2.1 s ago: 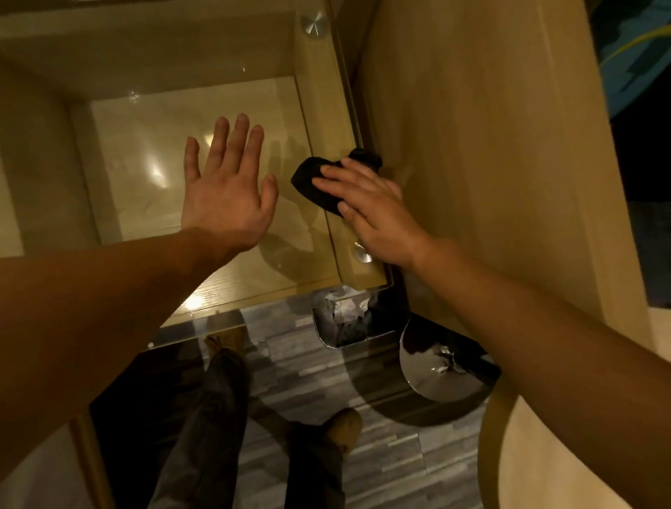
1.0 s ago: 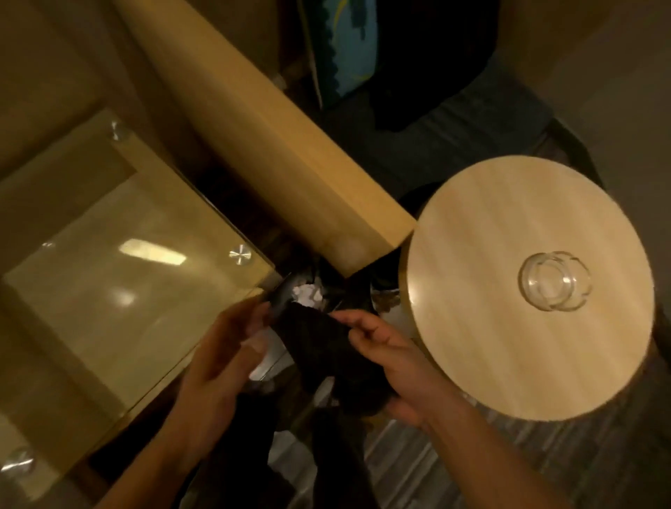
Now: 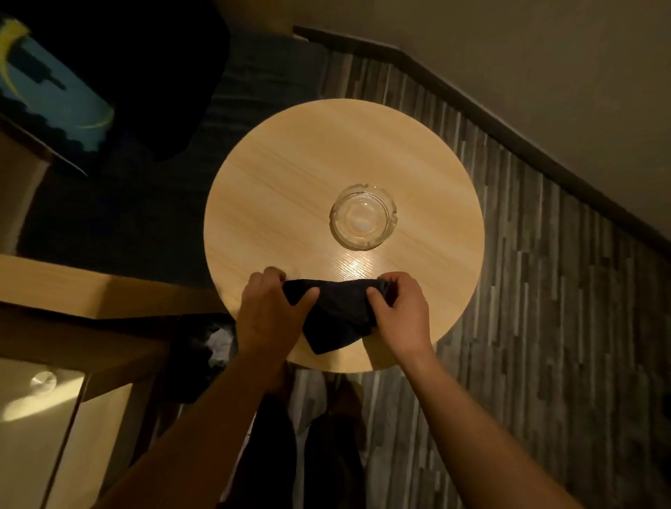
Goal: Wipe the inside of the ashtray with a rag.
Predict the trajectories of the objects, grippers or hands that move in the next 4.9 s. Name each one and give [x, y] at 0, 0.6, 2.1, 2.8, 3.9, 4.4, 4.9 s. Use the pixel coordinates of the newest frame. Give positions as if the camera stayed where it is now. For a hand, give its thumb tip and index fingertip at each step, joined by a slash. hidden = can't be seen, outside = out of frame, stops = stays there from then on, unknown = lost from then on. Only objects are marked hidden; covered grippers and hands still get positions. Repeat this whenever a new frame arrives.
left hand: [313, 286]/[280, 280] [340, 218]/[336, 220] unknown
right hand: [373, 288]/[378, 282] [388, 232]/[391, 237] unknown

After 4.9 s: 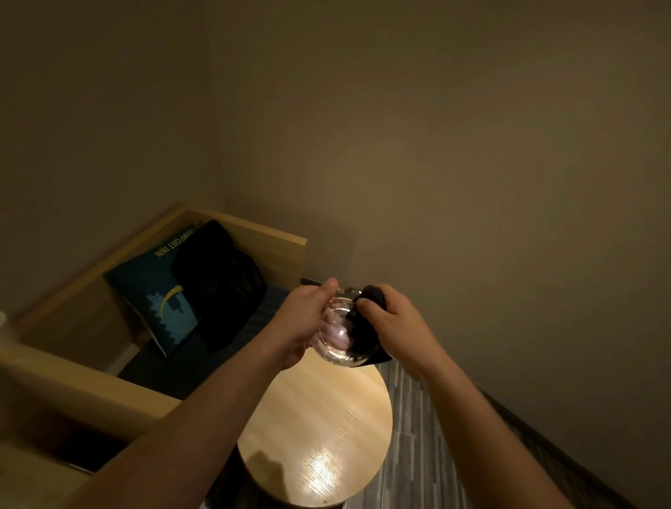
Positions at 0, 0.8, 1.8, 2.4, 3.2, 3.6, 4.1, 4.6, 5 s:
black rag: [366, 327] [353, 343] [342, 330] [337, 328] [341, 332] [339, 335] [330, 336] [329, 335] [324, 330]
round glass ashtray: [344, 327] [338, 318] [343, 344] [330, 332] [338, 333] [336, 340] [328, 335] stops
left hand: [331, 281]/[345, 304] [317, 286]/[334, 302] [322, 303]/[355, 310] [317, 303]/[344, 303] [305, 305]/[347, 311] [307, 308]/[348, 314] [304, 313]/[342, 318] [304, 306]/[345, 310] [304, 310]/[338, 318]
right hand: [360, 295]/[357, 295] [359, 308]/[360, 310] [343, 340]/[331, 319] [329, 317]/[334, 309] [329, 324]/[329, 314] [330, 337]/[323, 319] [318, 325]/[322, 313] [327, 342]/[317, 325] [318, 319]/[324, 307]

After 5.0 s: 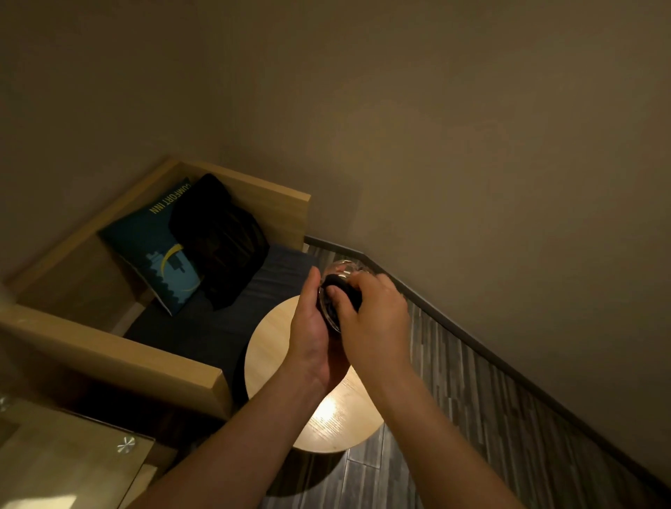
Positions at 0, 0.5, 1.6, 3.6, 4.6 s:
black rag: [342, 295] [363, 329] [349, 314] [330, 359] [296, 395]
round glass ashtray: [346, 297] [350, 317] [350, 314] [275, 385] [264, 421]
left hand: [320, 274]/[356, 281] [335, 274]/[376, 288] [335, 271]/[374, 287] [248, 367]/[284, 365] [238, 405]/[275, 394]
right hand: [336, 283]/[341, 269] [365, 326]/[336, 308] [343, 339]/[323, 307] [337, 354]/[328, 347] [310, 403]/[318, 404]

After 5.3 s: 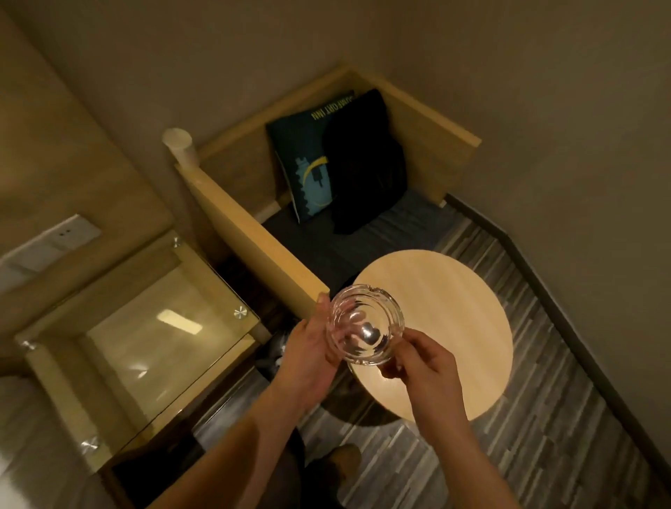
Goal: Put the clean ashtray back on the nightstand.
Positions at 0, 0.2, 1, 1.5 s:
round glass ashtray: [365, 324] [335, 314] outside outside
left hand: [324, 294]/[355, 308] [290, 290]/[303, 324] outside outside
right hand: [396, 340]/[379, 337] [377, 318]/[356, 318] [9, 276]/outside outside/[3, 321]

